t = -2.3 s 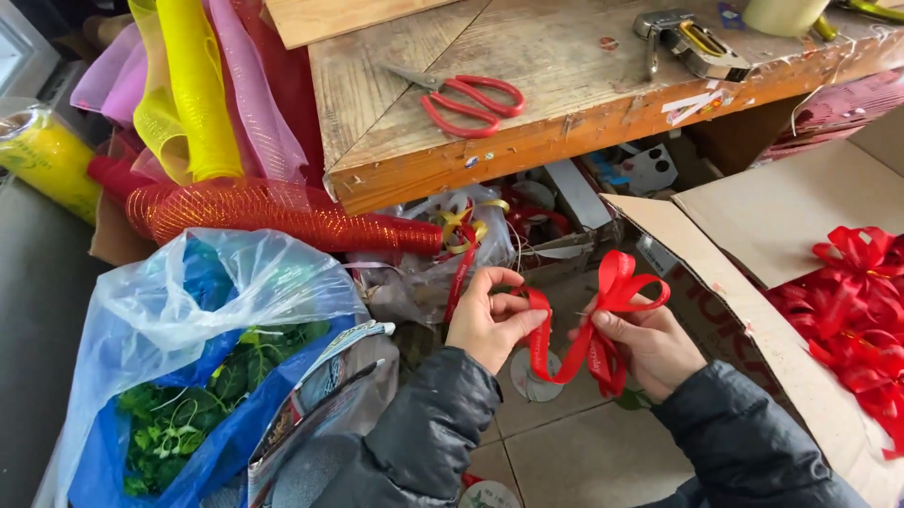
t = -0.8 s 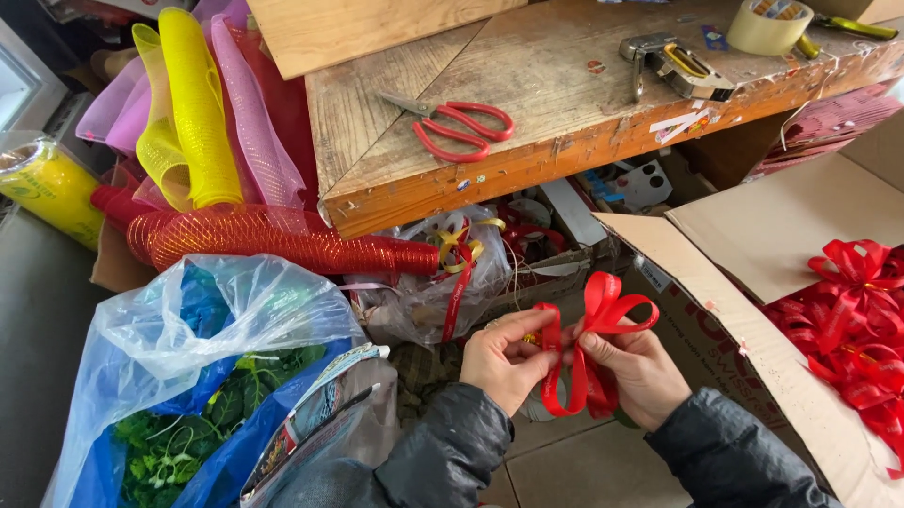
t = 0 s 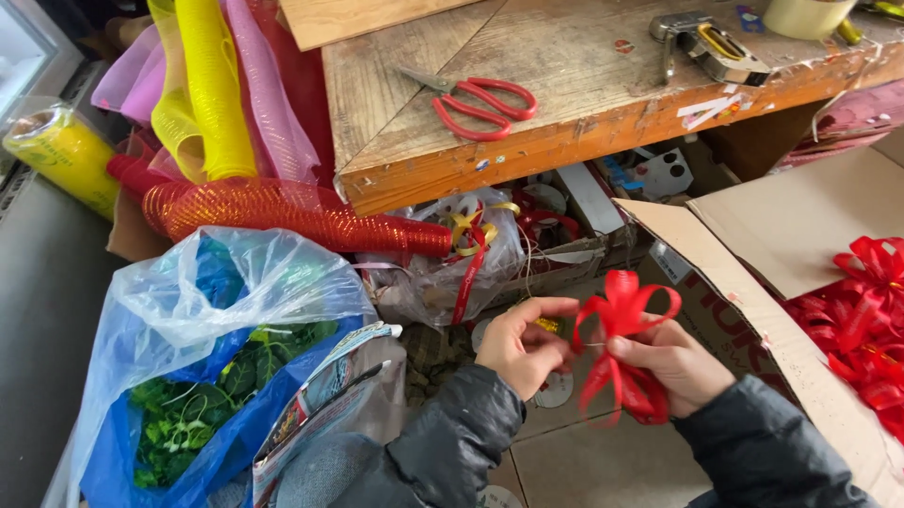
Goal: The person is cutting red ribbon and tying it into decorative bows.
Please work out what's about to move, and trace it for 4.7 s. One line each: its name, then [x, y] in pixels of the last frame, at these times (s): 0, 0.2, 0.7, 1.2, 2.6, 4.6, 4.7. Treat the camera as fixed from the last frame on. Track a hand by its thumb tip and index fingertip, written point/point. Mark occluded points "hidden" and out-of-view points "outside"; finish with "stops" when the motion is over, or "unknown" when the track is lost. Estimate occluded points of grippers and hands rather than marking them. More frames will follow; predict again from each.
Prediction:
red ribbon bow: [621, 343] [618, 357] [630, 342] [622, 336] [633, 308] [592, 360] [569, 334]
left hand: [574, 349]/[580, 307] [579, 343]/[573, 321] [569, 341]/[561, 325] [567, 345]/[582, 326] [569, 359]/[575, 298] [578, 347]/[580, 348] [560, 326]/[559, 327]
right hand: [606, 345]/[597, 346] [609, 359]/[597, 361] [620, 348]/[609, 351] [610, 340]/[611, 340] [617, 312]/[606, 314] unknown

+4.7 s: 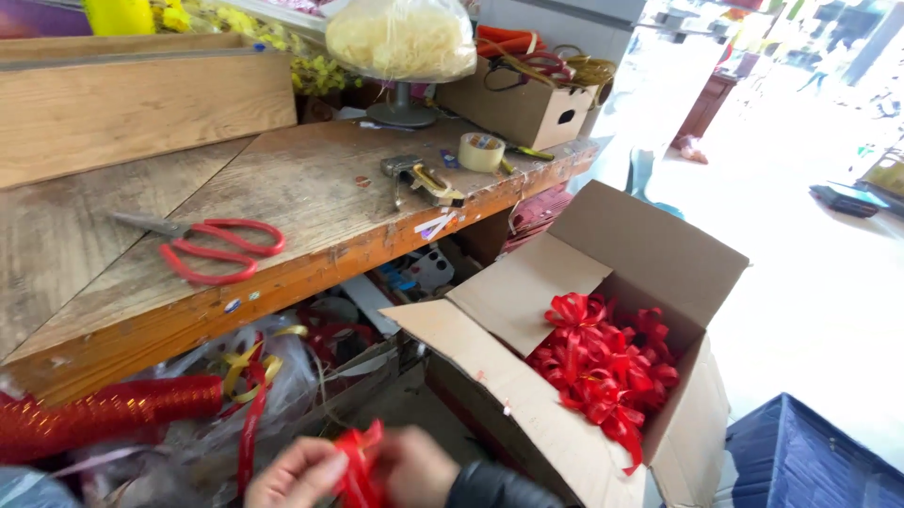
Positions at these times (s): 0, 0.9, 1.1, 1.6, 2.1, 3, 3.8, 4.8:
red ribbon bow: [359, 463] [403, 433] [399, 438] [403, 434] [406, 431] [405, 437] [393, 457] [436, 445]
left hand: [348, 458]/[349, 459] [344, 457]/[335, 424] [351, 467]/[340, 424] [359, 473]/[345, 420] [360, 472]/[347, 420] [368, 474]/[355, 420] [372, 487]/[369, 429] [340, 463]/[350, 454]
right hand: [370, 486]/[360, 482] [395, 429]/[389, 426] [381, 443]/[378, 437] [385, 440]/[383, 431] [389, 436]/[386, 426] [385, 438]/[385, 430] [364, 464]/[369, 451] [410, 477]/[407, 474]

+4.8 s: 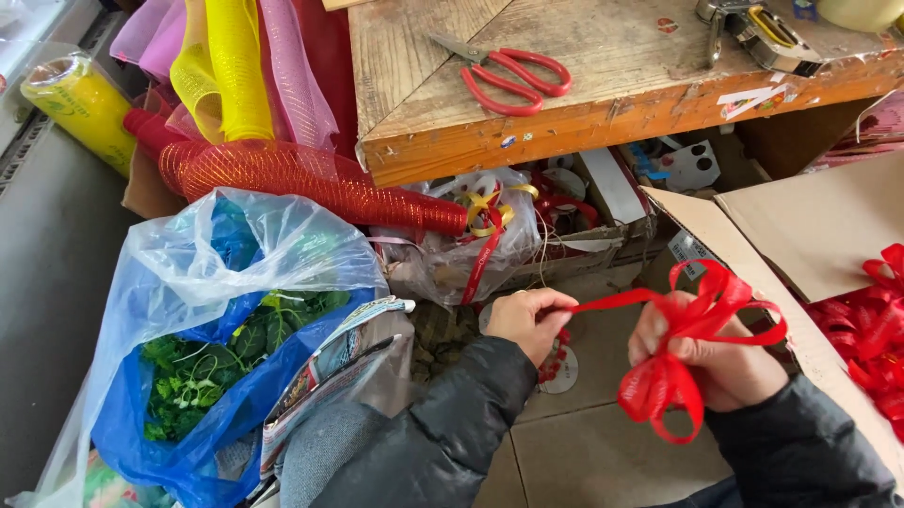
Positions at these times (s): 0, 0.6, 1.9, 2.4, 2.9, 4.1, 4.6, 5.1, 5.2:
red ribbon bow: [689, 339] [654, 329] [624, 332] [736, 313] [688, 319] [574, 428] [616, 316] [627, 311] [627, 310]
left hand: [569, 313]/[579, 309] [583, 330]/[600, 309] [594, 339]/[609, 300] [537, 320]/[560, 287] [572, 215]/[585, 203] [567, 334]/[600, 322] [532, 260]/[539, 238] [549, 280]/[544, 260] [554, 289]/[555, 269]
right hand: [668, 352]/[655, 349] [630, 329]/[626, 333] [597, 337]/[599, 316] [727, 287]/[704, 299] [710, 303]/[666, 286] [551, 410]/[544, 417] [590, 313]/[591, 314] [608, 304]/[603, 294] [609, 305]/[603, 293]

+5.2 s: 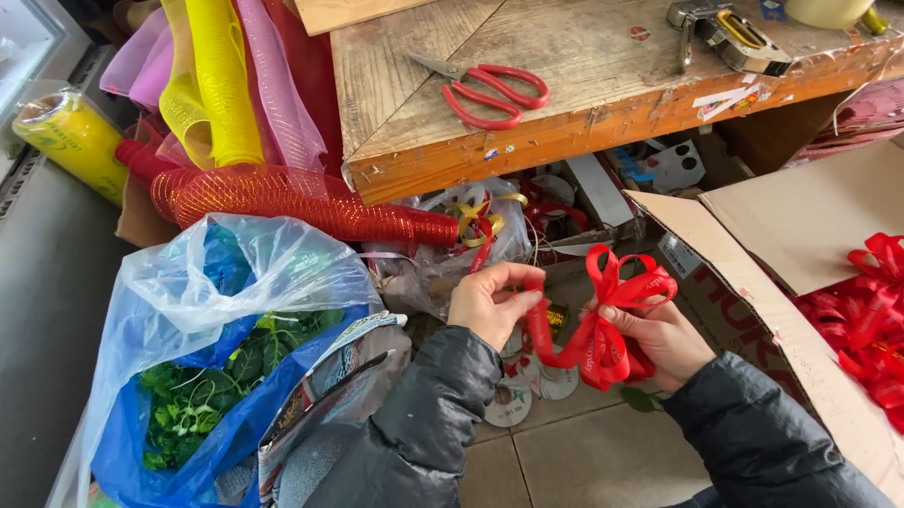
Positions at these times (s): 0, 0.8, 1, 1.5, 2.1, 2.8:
left hand: [542, 297]/[542, 277] [569, 327]/[576, 285] [569, 324]/[579, 280] [573, 323]/[582, 279] [560, 327]/[576, 285] [570, 324]/[575, 289]
right hand: [597, 309]/[592, 298] [591, 312]/[585, 295] [591, 309]/[585, 295] [593, 310]/[589, 295] [588, 308]/[586, 302] [572, 322]/[582, 306]

